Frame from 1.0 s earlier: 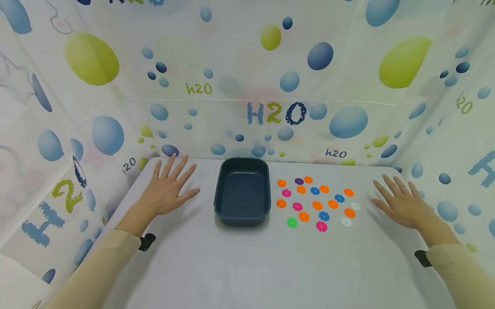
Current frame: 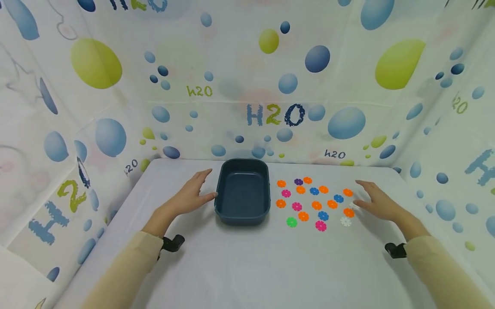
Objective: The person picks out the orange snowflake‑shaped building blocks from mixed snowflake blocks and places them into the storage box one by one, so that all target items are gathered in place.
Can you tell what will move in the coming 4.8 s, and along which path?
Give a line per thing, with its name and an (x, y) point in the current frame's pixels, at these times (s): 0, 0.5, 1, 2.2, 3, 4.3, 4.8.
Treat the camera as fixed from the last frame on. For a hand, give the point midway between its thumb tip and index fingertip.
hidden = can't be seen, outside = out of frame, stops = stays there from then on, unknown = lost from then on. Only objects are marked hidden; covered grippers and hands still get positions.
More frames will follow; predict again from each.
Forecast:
orange snowflake block: (348, 192) (348, 192) (348, 192) (347, 193) (345, 190) (270, 173) (241, 167)
right hand: (348, 192) (344, 192) (343, 194) (344, 195) (341, 187) (267, 171) (237, 165)

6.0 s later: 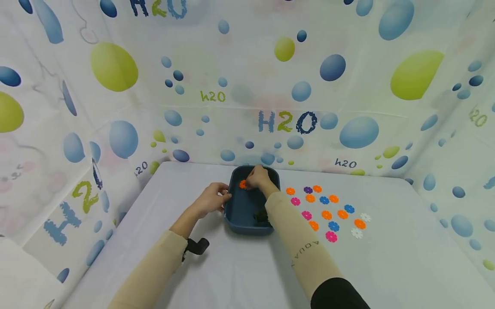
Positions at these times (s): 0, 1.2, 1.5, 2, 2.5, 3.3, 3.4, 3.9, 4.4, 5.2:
right hand: (240, 184) (238, 180) (236, 176) (244, 178) (265, 185) (334, 204) (342, 206) (359, 220) (355, 223) (354, 223)

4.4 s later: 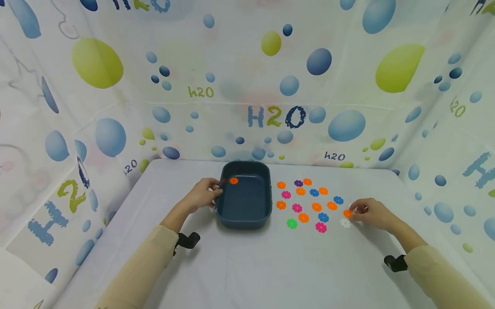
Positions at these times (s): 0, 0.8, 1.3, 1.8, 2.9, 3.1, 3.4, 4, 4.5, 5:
orange snowflake block: (348, 214) (348, 213) (351, 212) (353, 211) (306, 195) (296, 194) (279, 193) (252, 191) (236, 188) (235, 188)
right hand: (343, 215) (342, 215) (345, 214) (345, 210) (301, 194) (291, 193) (274, 191) (248, 190) (233, 186) (231, 187)

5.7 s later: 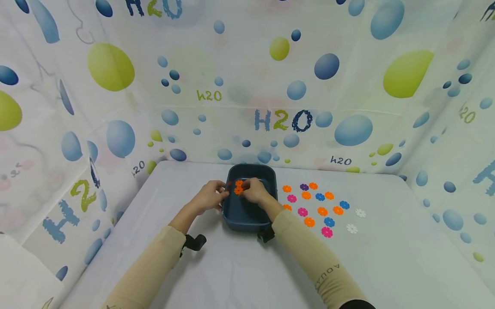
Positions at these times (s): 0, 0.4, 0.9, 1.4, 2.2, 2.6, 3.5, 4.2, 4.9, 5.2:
orange snowflake block: (338, 210) (338, 210) (338, 210) (338, 210) (338, 210) (338, 210) (338, 210) (340, 209) (336, 207) (325, 203)
right hand: (235, 190) (235, 189) (239, 189) (256, 190) (312, 195) (328, 199) (332, 209) (334, 209) (331, 205) (320, 201)

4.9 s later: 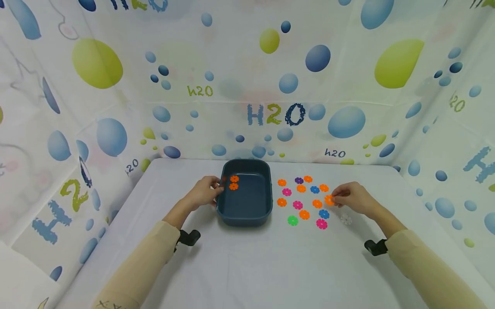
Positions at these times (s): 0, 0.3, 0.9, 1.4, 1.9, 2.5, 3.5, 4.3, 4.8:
orange snowflake block: (330, 200) (319, 196) (285, 189) (265, 190) (251, 193) (234, 195) stops
right hand: (325, 198) (314, 194) (281, 186) (261, 189) (247, 192) (230, 193) (228, 195) (232, 190) (255, 192)

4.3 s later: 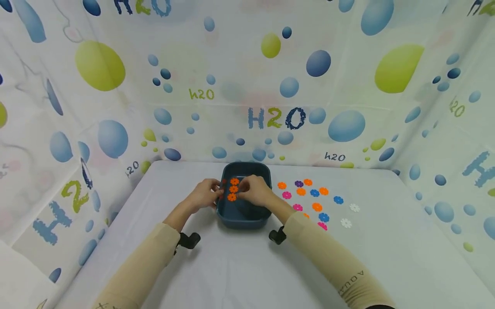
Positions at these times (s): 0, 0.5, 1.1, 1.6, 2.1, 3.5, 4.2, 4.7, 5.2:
orange snowflake block: (323, 191) (323, 191) (323, 191) (323, 191) (323, 191) (326, 190) (320, 187) (306, 184) (283, 189)
right hand: (232, 193) (256, 194) (296, 187) (320, 186) (322, 190) (321, 187) (316, 184) (302, 183) (279, 187)

